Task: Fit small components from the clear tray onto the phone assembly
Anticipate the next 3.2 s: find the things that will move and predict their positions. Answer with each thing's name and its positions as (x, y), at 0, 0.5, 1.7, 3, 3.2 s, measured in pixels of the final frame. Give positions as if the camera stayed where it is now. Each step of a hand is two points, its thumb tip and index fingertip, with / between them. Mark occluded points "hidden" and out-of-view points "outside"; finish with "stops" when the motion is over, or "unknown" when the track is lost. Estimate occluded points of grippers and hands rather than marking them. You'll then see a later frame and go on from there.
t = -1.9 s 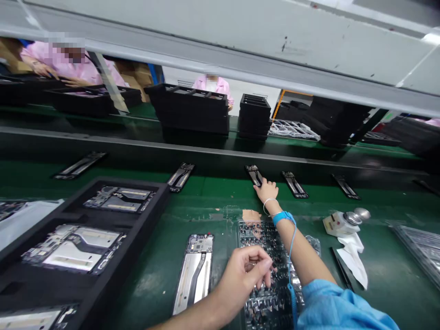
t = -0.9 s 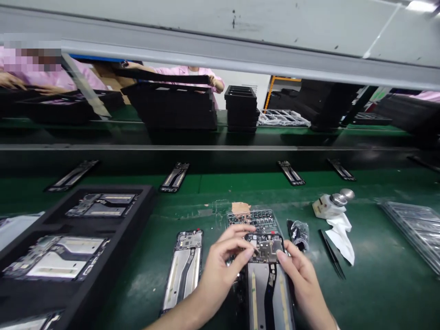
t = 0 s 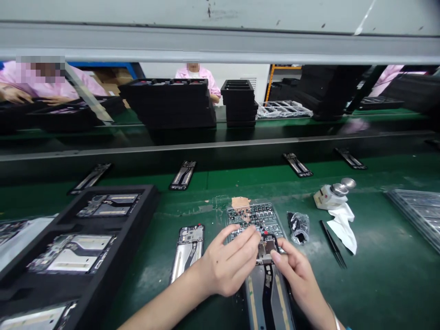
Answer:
phone assembly with black flex cable: (267, 286) (268, 286) (265, 296) (253, 296) (263, 262)
left hand: (246, 260)/(267, 256) (262, 254)/(257, 239) (266, 264)/(261, 253) (260, 252)/(257, 251) (272, 289)/(264, 232)
right hand: (271, 254)/(266, 247) (273, 249)/(265, 244) (264, 247)/(268, 254) (263, 251)/(269, 257) (277, 239)/(280, 244)

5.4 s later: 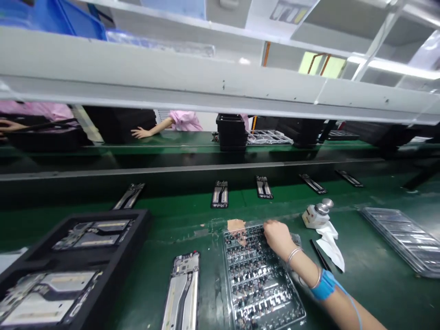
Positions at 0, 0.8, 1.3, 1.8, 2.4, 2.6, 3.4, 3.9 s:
small black component: hidden (255, 267) (253, 270) (254, 277) hidden hidden (263, 286) (258, 282)
right hand: (260, 232)/(262, 229) (255, 265)/(257, 272) (254, 272)/(257, 274) (274, 281)/(277, 289) (299, 264)/(296, 261) (297, 264)/(296, 263) (268, 286)/(268, 288) (272, 297)/(262, 292)

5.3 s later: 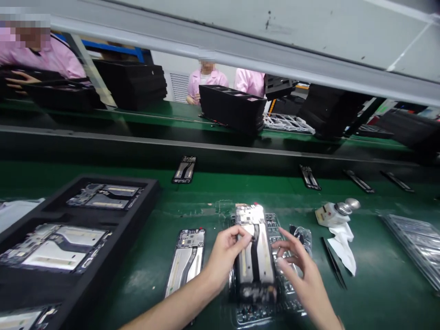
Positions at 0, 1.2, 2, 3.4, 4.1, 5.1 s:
phone assembly with black flex cable: (254, 253) (283, 307) (281, 304) (301, 279) (265, 201) (272, 180)
left hand: (256, 237)/(252, 247) (261, 278)/(272, 281) (274, 277)/(270, 271) (257, 287)/(300, 303) (254, 234)/(242, 206) (264, 264)/(266, 257)
right hand: (275, 256)/(276, 230) (276, 268)/(266, 256) (272, 268)/(273, 281) (291, 270)/(289, 270) (273, 201)/(269, 203) (273, 253)/(270, 258)

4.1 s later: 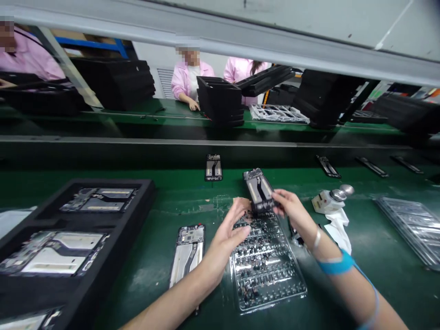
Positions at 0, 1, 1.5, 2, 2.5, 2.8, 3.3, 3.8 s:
phone assembly with black flex cable: (259, 192) (264, 170) stops
small black component: hidden (265, 244) (262, 244) (262, 250) (265, 258) (266, 262) (267, 261) (269, 268)
left hand: (251, 224)/(239, 199) (263, 252)/(265, 245) (258, 242)/(255, 258) (260, 249)/(256, 266) (264, 255)/(259, 272) (265, 259)/(262, 277) (269, 260)/(267, 276) (270, 261)/(267, 276)
right hand: (269, 191)/(266, 194) (272, 242)/(269, 247) (267, 246)/(266, 249) (270, 254)/(272, 260) (297, 257)/(297, 257) (306, 246)/(303, 243) (301, 247)/(300, 244) (276, 273)/(271, 271)

